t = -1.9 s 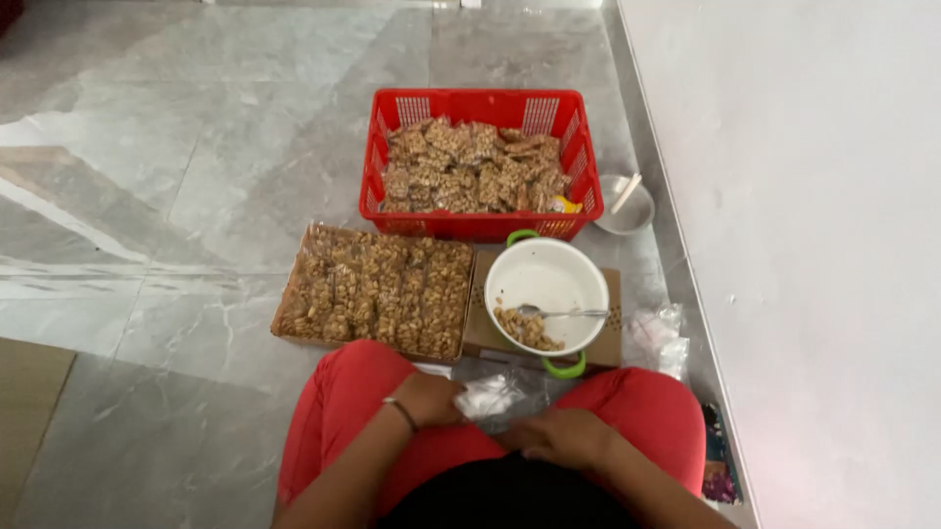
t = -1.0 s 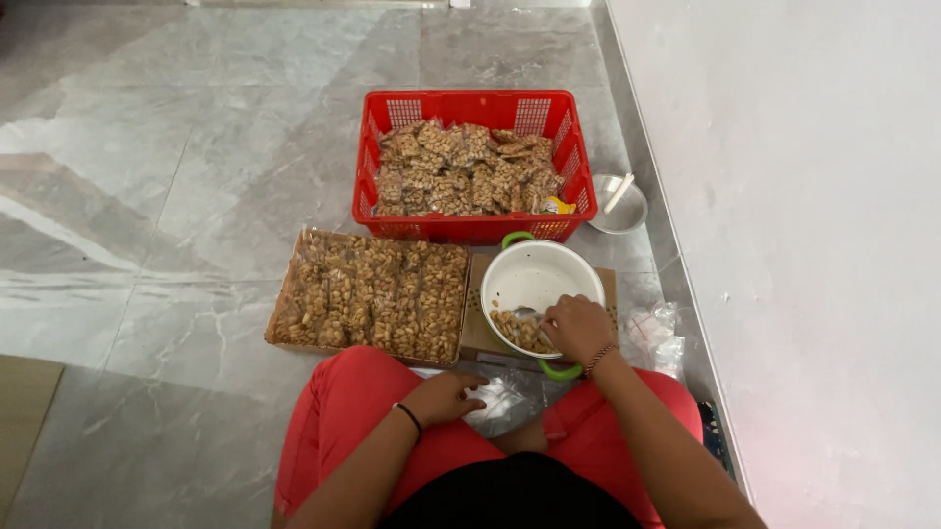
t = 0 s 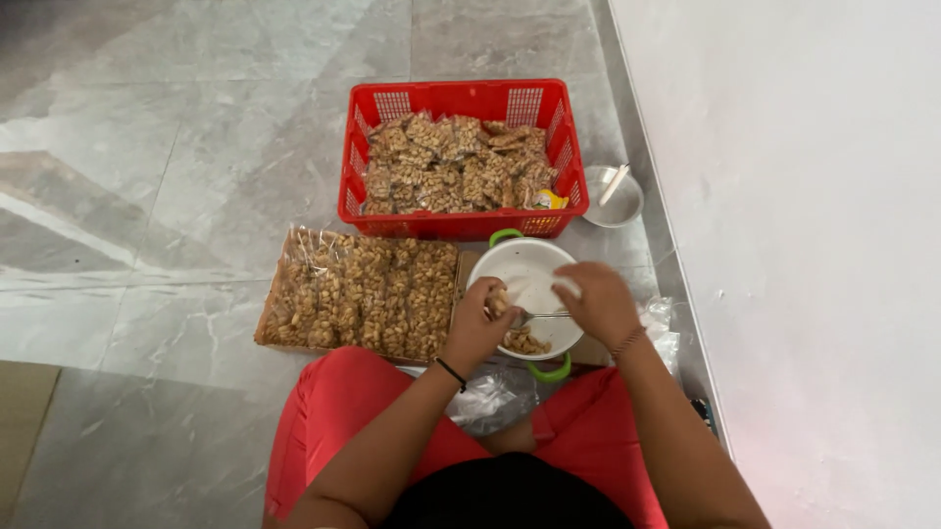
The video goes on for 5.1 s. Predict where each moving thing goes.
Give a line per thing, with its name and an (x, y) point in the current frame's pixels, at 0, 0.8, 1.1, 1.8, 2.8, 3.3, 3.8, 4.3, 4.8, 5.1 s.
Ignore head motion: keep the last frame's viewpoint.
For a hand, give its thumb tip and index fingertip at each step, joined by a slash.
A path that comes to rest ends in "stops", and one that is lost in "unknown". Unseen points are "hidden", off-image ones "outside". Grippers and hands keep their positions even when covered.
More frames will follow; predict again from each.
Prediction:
metal spoon: (541, 316) (514, 311) (528, 327) (588, 278) (560, 280) (566, 277) (569, 279) (568, 288) (601, 278) (554, 307)
small clear plastic bag of peanuts: (500, 300) (475, 294) (482, 296) (503, 293) (526, 289) (528, 291) (530, 295) (528, 300) (516, 295) (516, 287)
left hand: (519, 306)/(505, 288) (500, 302)/(479, 281) (507, 300)/(486, 281) (527, 304)/(506, 285) (541, 304)/(518, 281) (544, 309)/(523, 287) (544, 311)/(524, 289) (544, 315)/(526, 290) (542, 314)/(517, 285) (512, 298)/(514, 281)
right hand: (557, 287)/(556, 276) (543, 303)/(529, 310) (547, 318)/(539, 321) (622, 278)/(614, 276) (583, 272)/(590, 283) (599, 274)/(600, 283) (602, 275)/(606, 285) (599, 279)/(594, 284) (633, 281)/(628, 279) (581, 307)/(570, 308)

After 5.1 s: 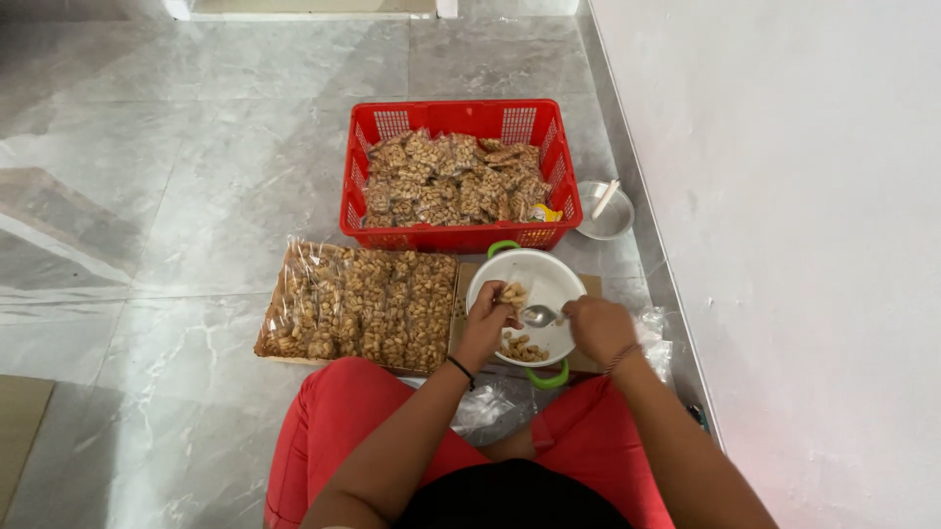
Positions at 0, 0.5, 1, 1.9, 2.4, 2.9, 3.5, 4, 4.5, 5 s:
metal spoon: (548, 316) (592, 318) stops
small clear plastic bag of peanuts: (512, 297) (521, 301) (531, 305) (532, 318) (529, 315) (532, 316) (530, 326) (535, 317) (534, 309) (539, 308)
left hand: (508, 307)/(510, 291) (526, 311)/(515, 295) (527, 312)/(520, 290) (529, 318)/(526, 294) (522, 315)/(521, 303) (533, 316)/(530, 310) (528, 315)/(530, 311) (531, 323)/(527, 309) (530, 320)/(526, 307) (554, 327)/(537, 292)
right hand: (575, 316)/(565, 318) (549, 304)/(542, 297) (532, 314)/(536, 306) (542, 314)/(539, 302) (535, 318)/(535, 313) (538, 311)/(532, 321) (540, 311)/(532, 322) (552, 307)/(547, 302) (538, 323)/(545, 320) (542, 323)/(544, 312)

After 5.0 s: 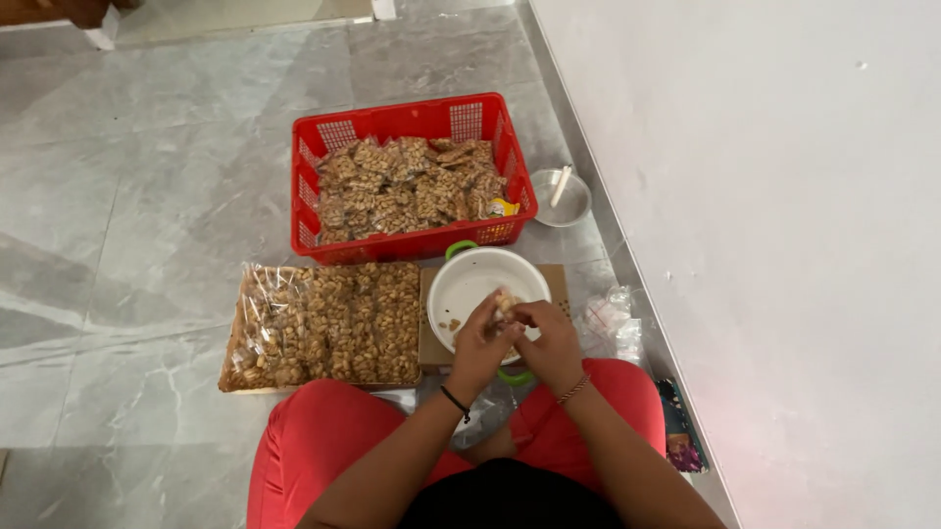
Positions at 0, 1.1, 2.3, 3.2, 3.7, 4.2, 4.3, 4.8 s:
small clear plastic bag of peanuts: (504, 307) (496, 318) (469, 315) (347, 340) hidden hidden hidden hidden
left hand: (521, 325)/(501, 291) (511, 321)/(504, 304) (475, 313)/(475, 305) (342, 340)/(349, 335) (371, 377)/(378, 371) (386, 365)/(382, 337) (403, 369)/(397, 346) (401, 357)/(405, 356)
right hand: (509, 323)/(509, 312) (507, 334)/(506, 325) (526, 328)/(537, 294) (550, 317)/(551, 300) (548, 318)/(544, 307) stops

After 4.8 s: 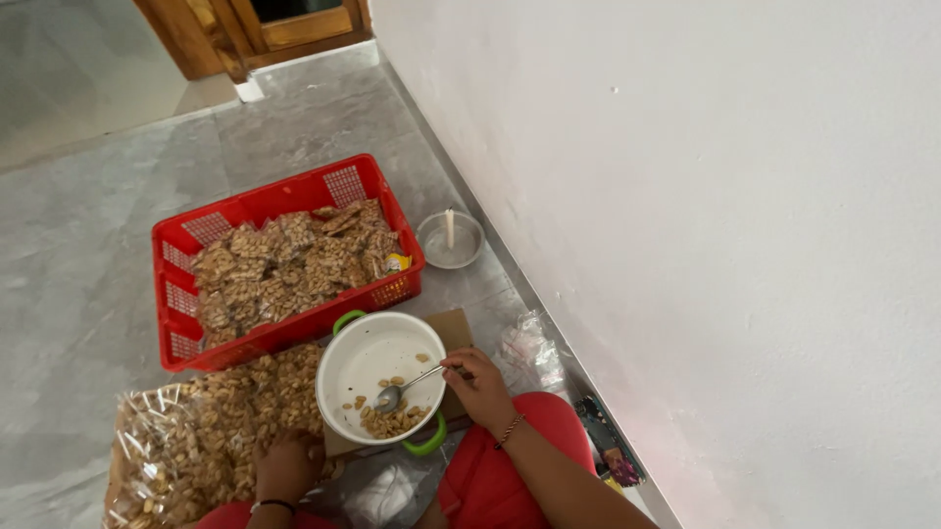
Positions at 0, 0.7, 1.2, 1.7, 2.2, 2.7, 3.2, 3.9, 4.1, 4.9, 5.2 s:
metal spoon: (413, 382) (399, 393) (386, 399) (377, 404) (375, 401) (339, 401) stops
left hand: (317, 451)/(325, 447) (313, 446)/(310, 439) (313, 451)/(311, 448) (282, 439)/(288, 425) (255, 437)/(249, 426) (371, 380)/(378, 380) (397, 406)/(394, 385) (402, 409)/(363, 363) (412, 402)/(379, 351) (402, 393)/(405, 388) (393, 396)/(399, 392)
right hand: (445, 369)/(440, 363) (447, 372)/(442, 364) (450, 373)/(443, 364) (449, 373)/(444, 365) (456, 367)/(450, 355) (402, 400)/(385, 372) (398, 392)/(386, 386) (420, 366)/(409, 351) (405, 381)/(394, 368) (392, 395)/(380, 389) (409, 374)/(405, 371)

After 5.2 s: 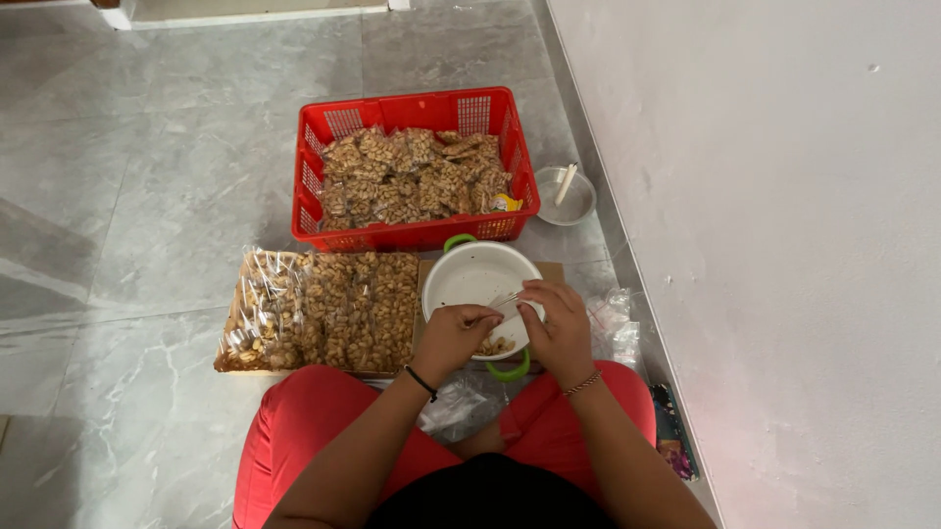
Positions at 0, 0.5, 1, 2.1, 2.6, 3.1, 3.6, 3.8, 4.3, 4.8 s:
metal spoon: (507, 300) (507, 300) (507, 300) (507, 300) (507, 300) (507, 300) (476, 300) (485, 276) (478, 321) (501, 296)
small clear plastic bag: (504, 309) (496, 312) (494, 310) (493, 336) (490, 339) (466, 320) (444, 318) (444, 315) (443, 315) (450, 303)
left hand: (495, 318)/(499, 316) (490, 314)/(492, 309) (487, 313)/(487, 308) (502, 342)/(502, 317) (498, 351)/(500, 329) (465, 330)/(467, 314) (458, 315)/(456, 311) (458, 315)/(454, 309) (460, 310)/(453, 305) (462, 298)/(459, 293)
right hand: (520, 302)/(519, 297) (507, 311)/(507, 297) (501, 312)/(499, 295) (489, 341)/(482, 334) (505, 343)/(505, 352) (516, 308)/(503, 295) (517, 296)/(516, 302) (531, 283)/(524, 283) (512, 315)/(509, 321) (565, 298)/(555, 297)

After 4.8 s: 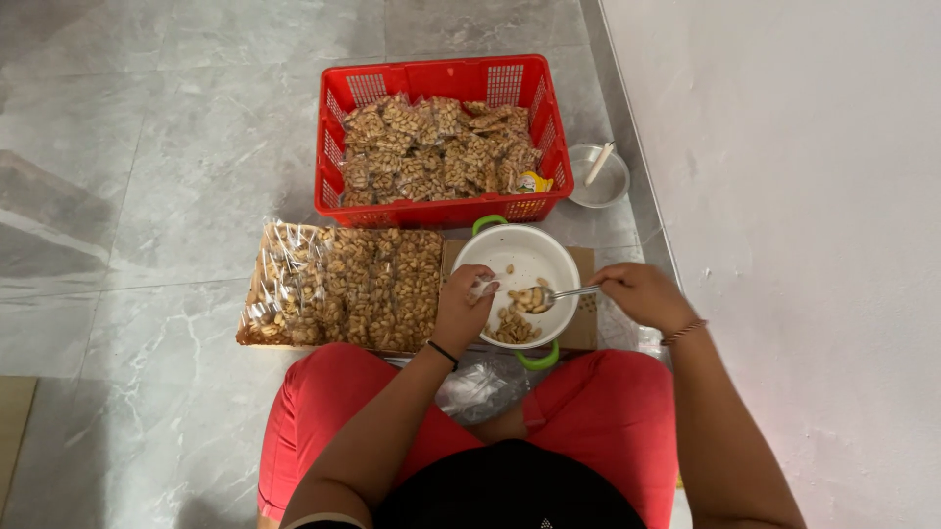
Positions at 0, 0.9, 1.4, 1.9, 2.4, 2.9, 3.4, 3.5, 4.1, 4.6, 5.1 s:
metal spoon: (560, 294) (555, 287) (575, 247) (547, 313) (502, 270) (531, 314) (563, 290) (577, 283) (558, 266) (569, 263) (571, 263)
small clear plastic bag: (482, 287) (510, 293) (493, 283) (465, 272) (461, 271) (465, 273) (473, 273) (482, 276) (513, 282) (511, 279) (504, 279)
left hand: (495, 282)/(492, 277) (512, 305)/(514, 278) (505, 286)/(502, 271) (478, 266)/(475, 256) (474, 268)/(471, 257) (478, 268)/(471, 255) (484, 273)/(479, 261) (495, 276)/(490, 261) (521, 288)/(517, 266) stops
right hand: (604, 287)/(592, 285) (567, 286)/(564, 281) (615, 259)/(607, 261) (562, 303)/(564, 306) (534, 275)/(524, 275) (557, 305)/(548, 308) (603, 286)/(587, 286) (621, 280)/(603, 278) (571, 267)/(572, 275) (607, 261)/(604, 266) (617, 275)/(606, 271)

